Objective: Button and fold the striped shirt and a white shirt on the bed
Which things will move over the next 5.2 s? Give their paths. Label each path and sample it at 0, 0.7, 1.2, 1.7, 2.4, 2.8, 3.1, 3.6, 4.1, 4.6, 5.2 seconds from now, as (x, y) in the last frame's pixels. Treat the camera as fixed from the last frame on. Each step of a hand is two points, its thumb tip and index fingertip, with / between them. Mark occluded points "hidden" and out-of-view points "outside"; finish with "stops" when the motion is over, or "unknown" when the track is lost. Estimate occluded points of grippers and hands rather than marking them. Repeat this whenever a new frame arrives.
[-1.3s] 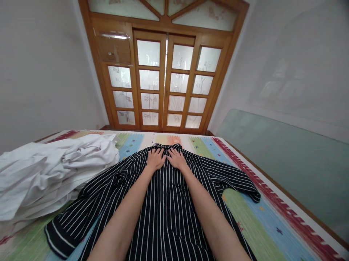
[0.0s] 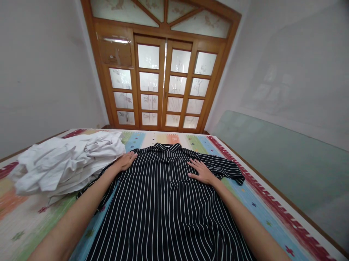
left hand: (136, 155)/(135, 154) (162, 185)/(164, 183) (162, 189)/(164, 191) (163, 168)/(166, 168) (168, 165)/(170, 165) (168, 165)/(170, 164) (167, 165)/(169, 165) (171, 164)/(169, 165) (171, 164)/(168, 165) (168, 165)/(165, 162) (166, 166)/(163, 162)
right hand: (188, 175)/(187, 163) (172, 171)/(174, 172) (168, 170)/(171, 169) (169, 166)/(170, 167) (172, 163)/(171, 166) (171, 164)/(171, 163) stops

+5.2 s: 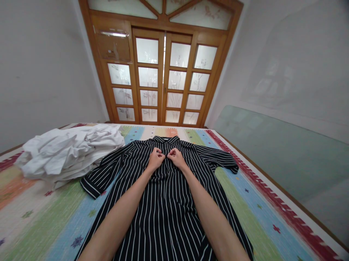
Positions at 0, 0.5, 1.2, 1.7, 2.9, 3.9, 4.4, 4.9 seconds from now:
left hand: (164, 156)/(161, 153) (163, 160)/(167, 158) (166, 170)/(169, 170) (167, 167)/(169, 168) (171, 166)/(168, 167) (167, 167)/(161, 164) (169, 168)/(167, 166) (166, 167)/(161, 164)
right hand: (168, 156)/(170, 155) (168, 159)/(164, 158) (167, 170)/(168, 172) (170, 167)/(168, 169) (168, 169)/(168, 168) stops

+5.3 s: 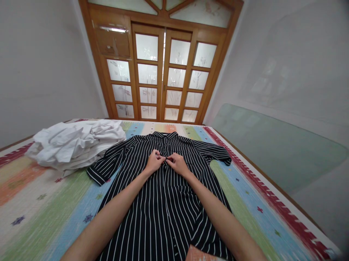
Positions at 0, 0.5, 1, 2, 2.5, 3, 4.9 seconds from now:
left hand: (165, 158)/(159, 155) (165, 158)/(160, 156) (162, 161)/(164, 157) (116, 199)/(112, 198) (96, 220)/(103, 208) (91, 257)/(104, 233) (96, 218)/(97, 239)
right hand: (167, 160)/(166, 162) (168, 159)/(166, 160) (167, 161)/(167, 159) (225, 236)/(220, 205) (232, 221)/(228, 216) (237, 240)/(228, 214) (233, 207)/(233, 208)

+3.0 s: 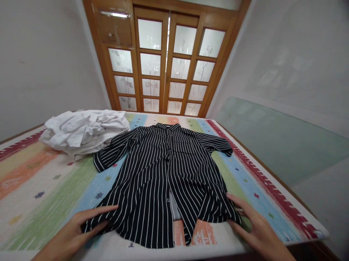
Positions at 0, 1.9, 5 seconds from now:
black shirt with white stripes: (166, 164) (166, 160) (166, 155)
left hand: (103, 225)/(113, 208) (106, 195)/(108, 212) (147, 140)/(141, 137)
right hand: (233, 219)/(226, 198) (231, 191)/(231, 192) (190, 142)/(190, 139)

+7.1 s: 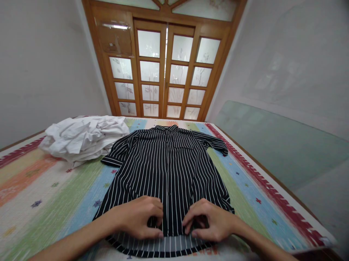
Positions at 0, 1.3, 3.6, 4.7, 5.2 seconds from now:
left hand: (162, 239)/(160, 231) (170, 233)/(165, 227) (101, 219)/(102, 221) (103, 223)/(105, 219) (109, 228)/(113, 219)
right hand: (196, 236)/(182, 229) (238, 208)/(232, 200) (178, 231)/(178, 236) (166, 238)/(170, 240) (169, 246)/(176, 251)

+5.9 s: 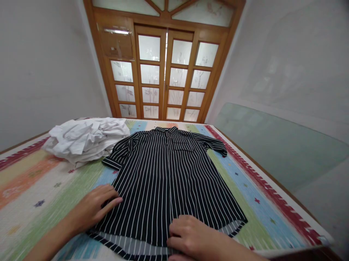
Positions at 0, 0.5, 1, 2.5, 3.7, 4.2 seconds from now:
left hand: (120, 201)/(119, 203) (156, 183)/(161, 172) (162, 191)/(167, 177) (169, 161)/(171, 163) (170, 158)/(170, 160) (170, 158)/(169, 160)
right hand: (169, 260)/(175, 248) (167, 163)/(170, 165) (170, 159)/(172, 163) (173, 161)/(172, 163) (169, 162)/(171, 161) (168, 163)/(172, 161)

